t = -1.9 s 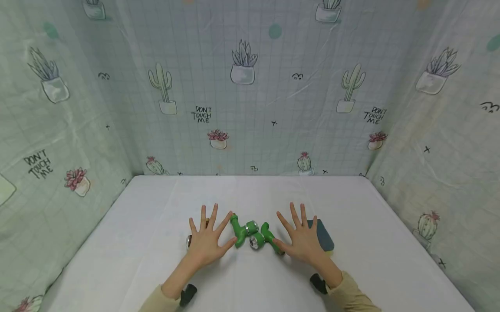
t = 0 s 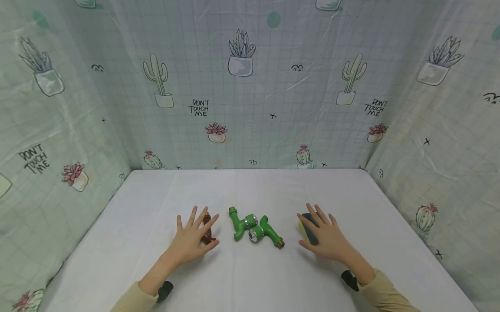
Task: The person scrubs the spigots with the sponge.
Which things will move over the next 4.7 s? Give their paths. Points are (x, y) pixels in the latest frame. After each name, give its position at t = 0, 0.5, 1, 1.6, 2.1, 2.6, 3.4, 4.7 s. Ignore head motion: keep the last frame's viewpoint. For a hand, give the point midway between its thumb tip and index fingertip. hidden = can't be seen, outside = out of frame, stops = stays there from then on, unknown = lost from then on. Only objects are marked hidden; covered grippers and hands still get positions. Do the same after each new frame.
brown spigot: (205, 231) (205, 231) (205, 231) (205, 231) (207, 232) (214, 239) (214, 240) (222, 235)
left hand: (216, 230) (206, 231) (198, 232) (202, 236) (202, 239) (211, 246) (207, 241) (215, 235)

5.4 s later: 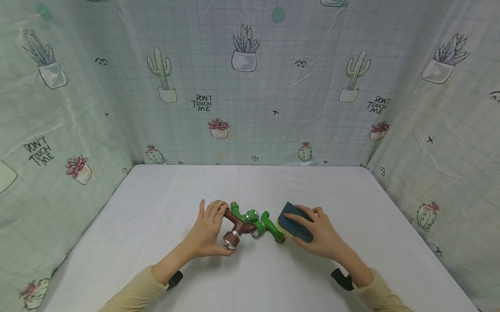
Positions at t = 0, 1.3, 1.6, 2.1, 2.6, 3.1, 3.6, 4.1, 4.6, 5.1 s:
brown spigot: (237, 227) (249, 234) (252, 233) (256, 232) (250, 239) (251, 226) (247, 217) (247, 214) (248, 219) (252, 224)
blue and yellow sponge: (295, 223) (267, 221) (268, 217) (270, 212) (265, 225) (275, 216) (282, 218) (274, 218) (287, 215) (283, 220)
left hand: (230, 229) (248, 231) (249, 232) (251, 235) (250, 232) (246, 229) (241, 220) (242, 214) (241, 222) (249, 226)
right hand: (287, 228) (257, 230) (258, 226) (260, 219) (256, 234) (265, 222) (271, 229) (264, 232) (276, 225) (273, 229)

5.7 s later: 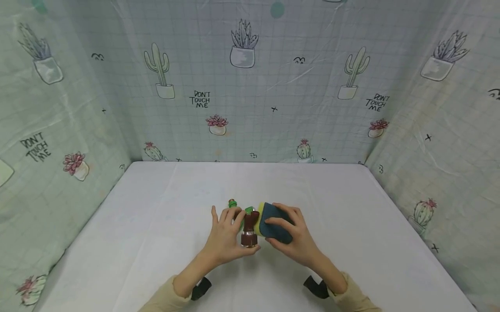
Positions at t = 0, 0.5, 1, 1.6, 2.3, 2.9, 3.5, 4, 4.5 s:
brown spigot: (250, 225) (250, 232) (251, 238) (249, 229) (252, 230) (252, 229) (253, 232) (252, 232) (249, 224)
blue and yellow sponge: (275, 223) (270, 227) (271, 226) (283, 224) (278, 221) (280, 221) (277, 220) (272, 219) (288, 216)
right hand: (265, 233) (261, 237) (262, 236) (273, 234) (268, 233) (270, 232) (265, 231) (263, 229) (278, 226)

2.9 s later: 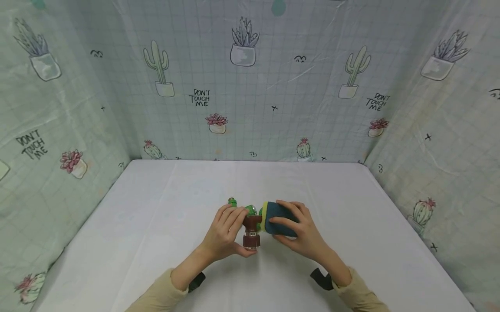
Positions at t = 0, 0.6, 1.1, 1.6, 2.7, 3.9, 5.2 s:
left hand: (252, 233) (255, 234) (254, 232) (248, 229) (243, 225) (241, 215) (249, 227)
right hand: (270, 230) (265, 229) (263, 228) (278, 225) (281, 227) (280, 226) (272, 229)

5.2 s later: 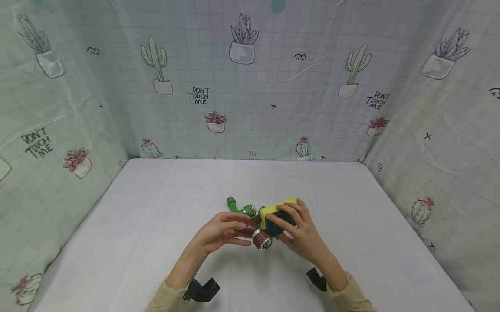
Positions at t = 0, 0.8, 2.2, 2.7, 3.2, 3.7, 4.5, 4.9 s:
brown spigot: (257, 231) (256, 232) (248, 228) (250, 226) (249, 228) (248, 228) (246, 220) (245, 222)
blue and yellow sponge: (278, 217) (276, 214) (289, 213) (277, 220) (275, 222) (280, 220) (276, 223) (273, 223)
left hand: (248, 225) (251, 227) (244, 221) (250, 221) (249, 224) (247, 223) (242, 214) (244, 216)
right hand: (271, 227) (270, 228) (281, 217) (267, 225) (265, 228) (271, 226) (269, 235) (265, 232)

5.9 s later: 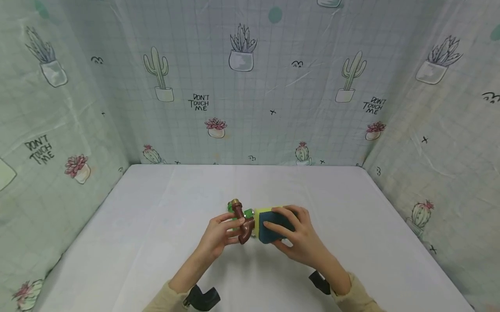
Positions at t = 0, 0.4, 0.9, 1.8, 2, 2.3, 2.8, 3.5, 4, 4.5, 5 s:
brown spigot: (245, 224) (247, 222) (252, 227) (254, 237) (255, 238) (254, 239) (255, 240) (250, 227) (247, 224) (251, 231) (248, 234)
blue and yellow sponge: (274, 224) (283, 224) (286, 219) (274, 220) (276, 220) (278, 219) (275, 222) (280, 219) (281, 221) (277, 225) (271, 226)
left hand: (241, 218) (236, 212) (250, 225) (253, 230) (252, 232) (250, 234) (256, 235) (244, 219) (243, 214) (248, 221) (247, 221)
right hand: (265, 234) (276, 233) (280, 227) (269, 228) (270, 227) (271, 229) (270, 232) (271, 227) (273, 230) (269, 233) (264, 235)

